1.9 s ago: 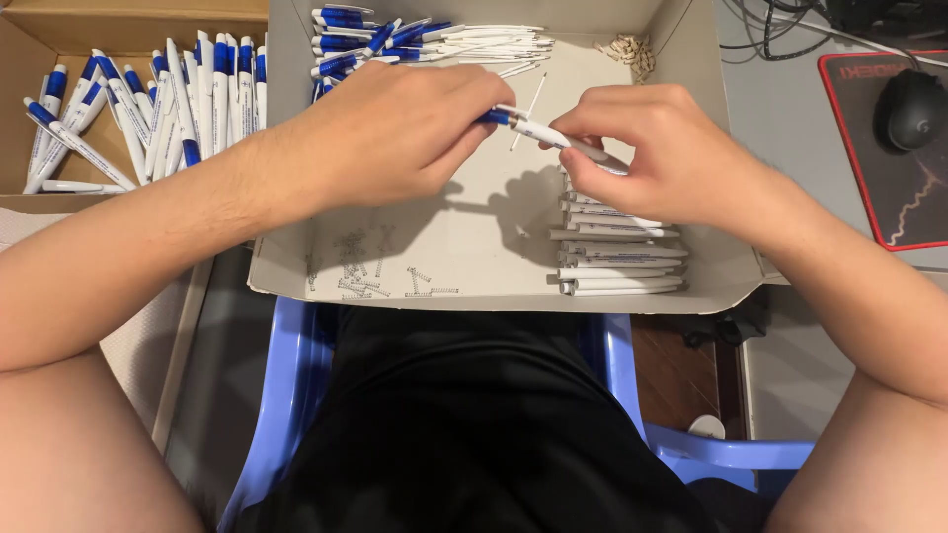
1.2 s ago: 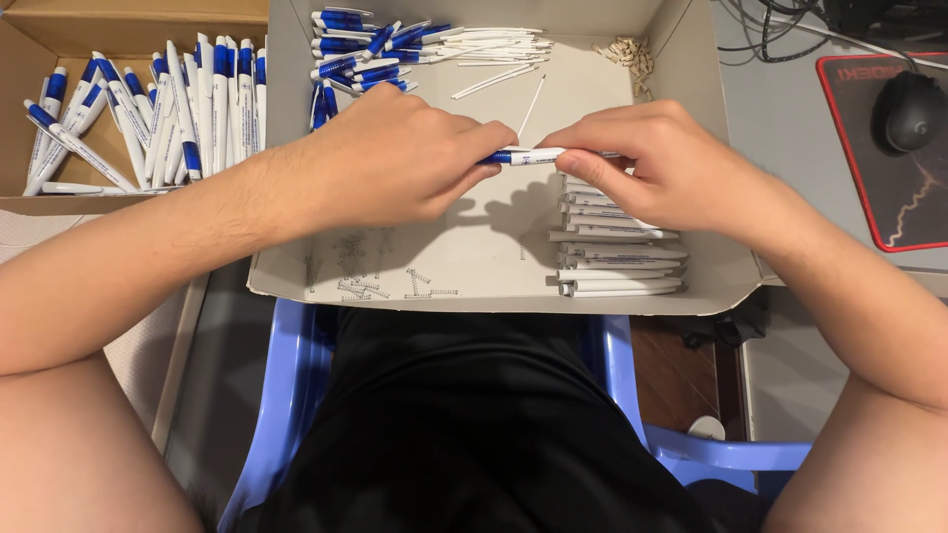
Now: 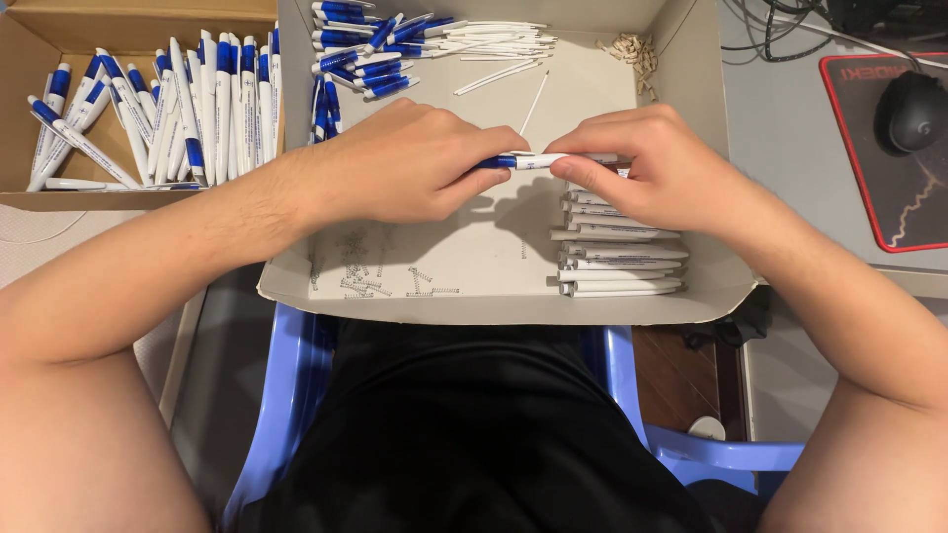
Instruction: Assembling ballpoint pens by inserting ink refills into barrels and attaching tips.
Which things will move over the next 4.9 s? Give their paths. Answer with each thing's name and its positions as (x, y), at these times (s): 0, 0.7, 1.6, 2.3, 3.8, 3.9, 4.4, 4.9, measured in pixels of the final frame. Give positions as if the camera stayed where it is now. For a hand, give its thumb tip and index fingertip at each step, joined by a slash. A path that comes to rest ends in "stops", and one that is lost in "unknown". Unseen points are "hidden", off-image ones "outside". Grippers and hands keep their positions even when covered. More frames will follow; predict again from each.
left hand: (501, 173)/(517, 165) (502, 177)/(517, 165) (506, 179)/(522, 168) (516, 164)/(507, 165) (521, 184)/(480, 180) (514, 178)/(486, 178) (512, 166)/(474, 187) (508, 166)/(499, 182)
right hand: (555, 167)/(542, 170) (552, 164)/(546, 173) (554, 172)/(552, 165) (557, 161)/(537, 164) (600, 176)/(589, 198) (606, 169)/(596, 208) (595, 181)/(583, 180) (603, 172)/(586, 194)

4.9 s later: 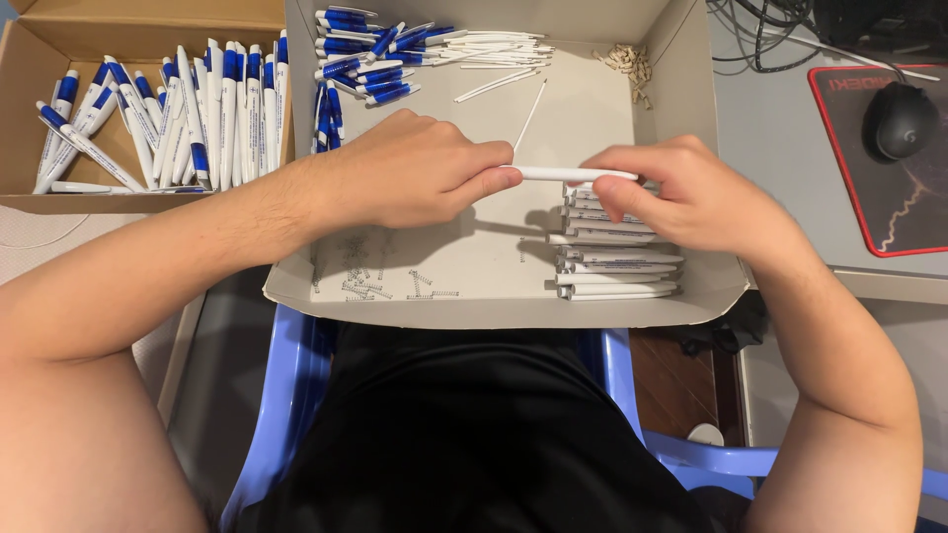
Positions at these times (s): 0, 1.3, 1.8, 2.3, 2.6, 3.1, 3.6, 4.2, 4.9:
white pen with blue top: (548, 173) (541, 179) (542, 180) (542, 179) (541, 184) (542, 182) (541, 179) (542, 183) (523, 122)
left hand: (507, 170)/(499, 186) (512, 181)/(502, 190) (516, 187)/(503, 189) (512, 180)/(481, 201) (516, 193)/(502, 190) (512, 180)/(494, 198) (512, 184)/(489, 204) (518, 198)/(504, 190) (479, 137)/(474, 100)
right hand: (599, 176)/(583, 198) (595, 178)/(610, 224) (586, 178)/(601, 223) (592, 185)/(577, 196) (588, 177)/(605, 230) (595, 180)/(580, 202) (595, 182)/(570, 184) (594, 173)/(620, 229) (630, 164)/(582, 214)

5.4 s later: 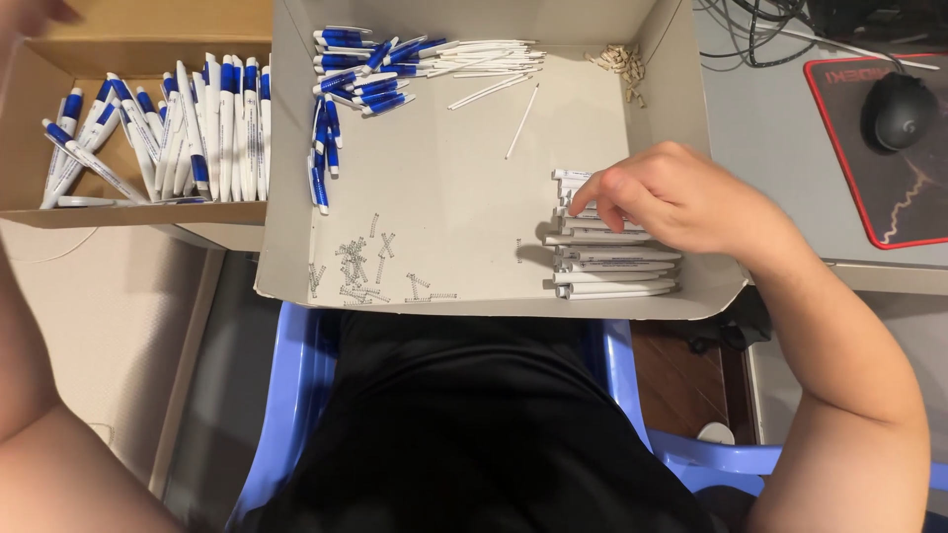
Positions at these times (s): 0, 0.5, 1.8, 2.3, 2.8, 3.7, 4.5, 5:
white pen with blue top: (280, 63) (158, 32) hidden hidden hidden hidden hidden hidden
thin white ink refill: (521, 121) (521, 121) (524, 116) (518, 114) (523, 130) (552, 189) (567, 195) (568, 198)
right hand: (605, 173)/(578, 223) (578, 195)/(591, 227) (574, 221)/(574, 228) (569, 219)/(566, 224) (569, 215)/(562, 223) (575, 191)/(535, 180) (574, 192)/(550, 204) (575, 191)/(553, 209)

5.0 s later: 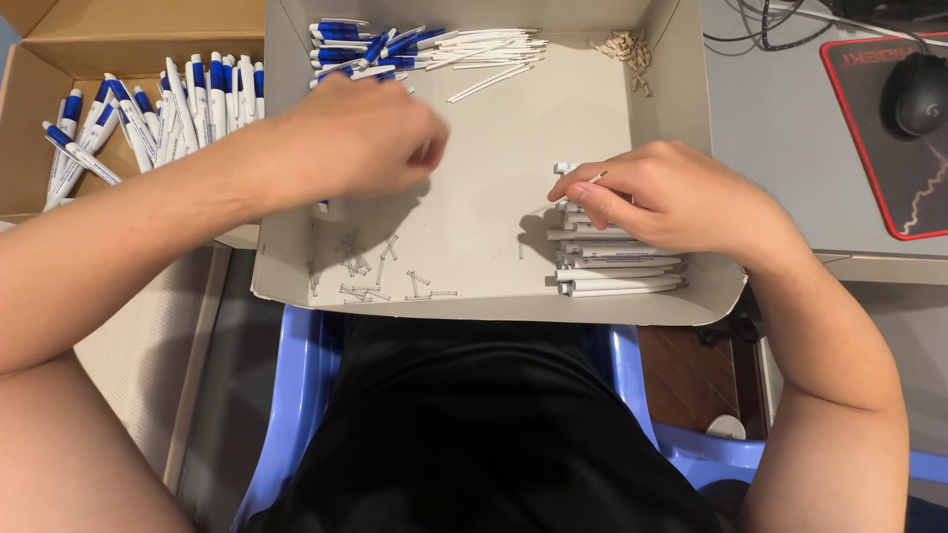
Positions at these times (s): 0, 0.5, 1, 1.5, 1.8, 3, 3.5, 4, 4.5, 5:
thin white ink refill: (572, 195) (585, 219) (584, 219) (588, 214) (609, 188) (617, 157) (615, 168) (617, 153) (606, 154) (604, 137)
small metal spring: hidden (563, 143) (587, 161) (583, 185) (584, 149) (581, 143) (576, 158) (580, 139) hidden hidden
white pen barrel: (595, 170) (595, 170) (595, 170) (595, 170) (595, 170) (568, 169) (563, 108) (545, 120) (537, 143) (530, 152)
left hand: (413, 161)/(414, 172) (555, 126)/(555, 129) (574, 151)/(571, 158) (577, 178)/(573, 188) (539, 132)/(554, 102) (522, 175)/(522, 183) (557, 124)/(567, 120) (558, 130)/(564, 133) (549, 152)/(551, 157) (552, 165)/(541, 158)
right hand: (580, 187)/(558, 205) (578, 214)/(605, 235) (578, 219)/(608, 241) (578, 208)/(607, 230) (592, 173)/(629, 205) (604, 160)/(608, 150) (600, 170)/(608, 168) (609, 154)/(615, 151) (597, 158)/(604, 158) (624, 137)/(606, 105)

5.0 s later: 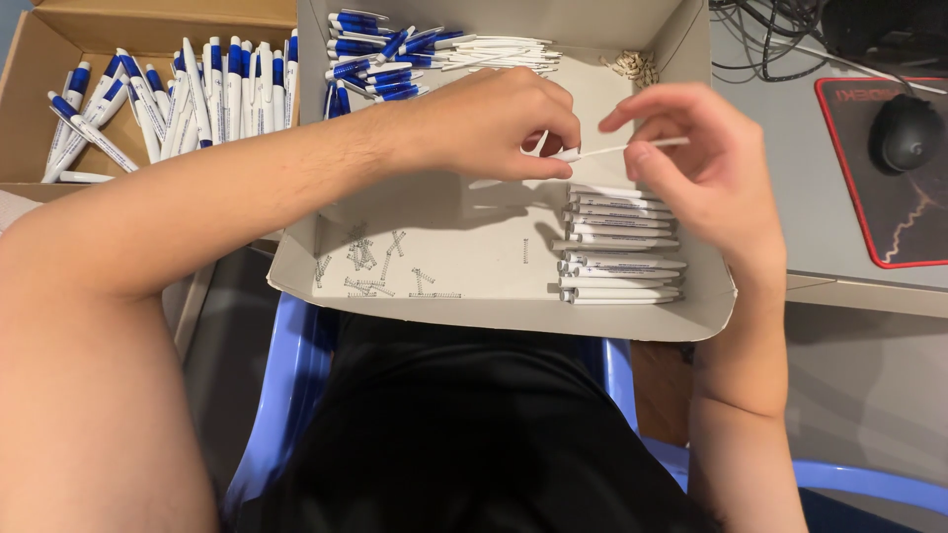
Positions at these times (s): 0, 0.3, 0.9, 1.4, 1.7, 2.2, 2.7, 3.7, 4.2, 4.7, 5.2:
white pen barrel: (545, 158) (546, 149) (485, 168) (483, 179) (486, 185) (494, 191) (492, 191) (486, 195) stops
blue pen top with white clip: hidden hidden hidden hidden hidden hidden hidden hidden hidden (360, 152) (418, 119)
left hand: (566, 172)/(555, 164) (557, 154)/(567, 141) (496, 167)/(506, 149) (495, 176)/(512, 164) (502, 183)/(524, 167) (502, 199)/(518, 184) (498, 200)/(478, 190) (493, 199)/(477, 205) (454, 158)/(452, 139) (337, 134)/(356, 150) (425, 126)/(434, 111)
right hand: (641, 149)/(626, 117) (675, 106)/(677, 70) (668, 105)/(664, 113) (676, 108)/(670, 125) (684, 105)/(672, 125) (688, 109)/(675, 132) (645, 111)/(644, 116) (522, 168)/(510, 171) (517, 169)/(494, 158) (513, 179)/(488, 149) (511, 174)/(487, 163)

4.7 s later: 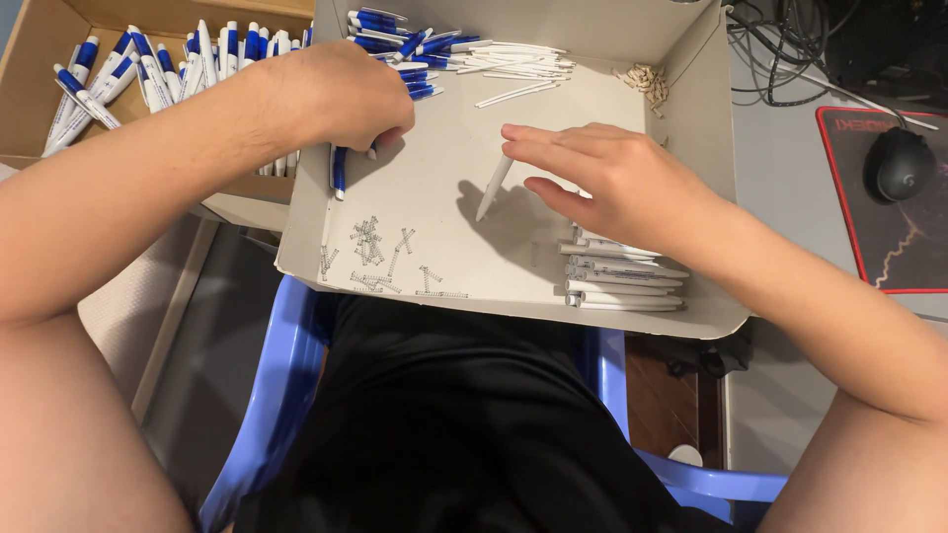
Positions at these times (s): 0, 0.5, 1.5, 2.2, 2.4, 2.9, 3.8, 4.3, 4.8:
white pen barrel: (495, 185) (498, 190) (499, 201) (498, 201) (497, 201) (498, 201) (572, 165) (580, 162) (567, 179)
blue pen top with white clip: (372, 145) (436, 116) (535, 152) (538, 159) (539, 156) (534, 165) (489, 151) (493, 148) (490, 176)
left hand: (350, 125)/(368, 143) (443, 123)/(452, 109) (539, 150)/(532, 128) (535, 172)/(531, 148) (533, 170)/(532, 146) (529, 177)/(531, 154) (514, 161)/(517, 161) (514, 156)/(510, 157) (522, 186)/(518, 179)
right hand: (530, 182)/(509, 150) (529, 176)/(507, 164) (513, 200)/(504, 199) (516, 201)/(524, 209) (515, 200)/(518, 207) (520, 199)/(521, 211) (540, 170)/(531, 167) (599, 178)/(578, 133) (607, 190)/(596, 175)

